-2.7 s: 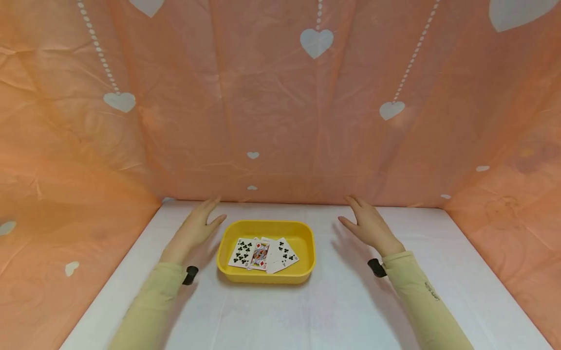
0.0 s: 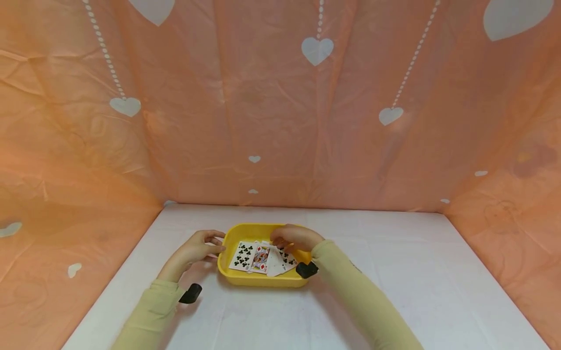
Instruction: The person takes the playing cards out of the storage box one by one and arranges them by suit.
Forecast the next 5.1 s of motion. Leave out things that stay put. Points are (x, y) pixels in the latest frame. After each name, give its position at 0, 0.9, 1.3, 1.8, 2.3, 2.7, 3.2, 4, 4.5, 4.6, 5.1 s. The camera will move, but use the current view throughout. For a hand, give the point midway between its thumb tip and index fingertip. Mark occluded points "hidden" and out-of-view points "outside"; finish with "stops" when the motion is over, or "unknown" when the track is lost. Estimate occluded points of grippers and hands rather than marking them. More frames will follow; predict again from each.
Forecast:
ten of clubs playing card: (243, 257) (243, 257) (243, 257) (243, 257) (243, 257) (239, 265) (244, 263) (255, 252) (265, 243) (269, 239) (296, 227)
right hand: (268, 241) (262, 244) (261, 246) (260, 247) (251, 242) (245, 243) (246, 251) (256, 238) (266, 228) (270, 225) (296, 213)

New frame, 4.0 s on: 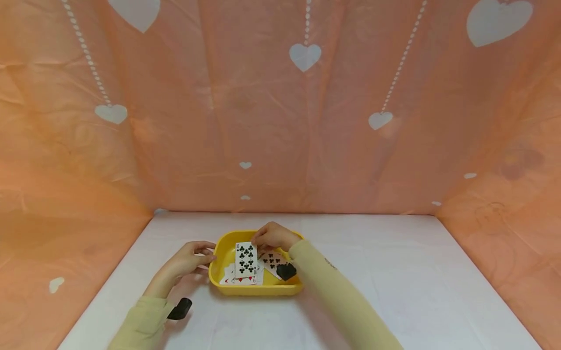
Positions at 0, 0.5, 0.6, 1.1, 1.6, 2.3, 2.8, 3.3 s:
ten of clubs playing card: (246, 260) (257, 250) (261, 246) (288, 233) (316, 234) (314, 249) stops
right hand: (249, 245) (259, 234) (262, 231) (288, 219) (315, 224) (315, 237) (319, 236) (325, 231)

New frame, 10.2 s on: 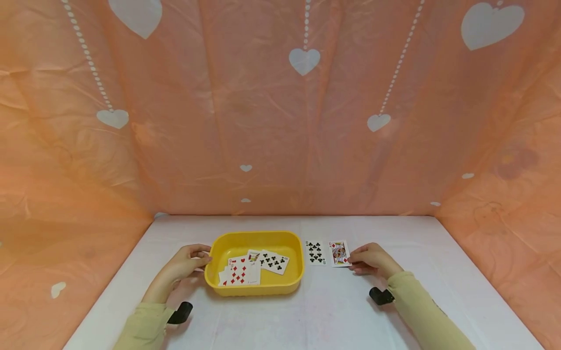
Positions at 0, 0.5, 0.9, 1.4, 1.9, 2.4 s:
right hand: (345, 259) (344, 261) (343, 261) (347, 260) (341, 241) (308, 220)

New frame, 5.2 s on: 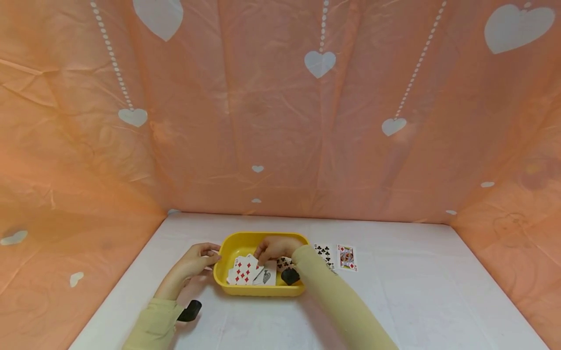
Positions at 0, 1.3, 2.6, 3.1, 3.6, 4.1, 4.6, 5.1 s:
six of hearts playing card: (256, 266) (272, 252) (341, 239) (368, 252) (375, 260) stops
right hand: (254, 264) (276, 242) (341, 227) (365, 241) (372, 249) (373, 250) (376, 250) (379, 249)

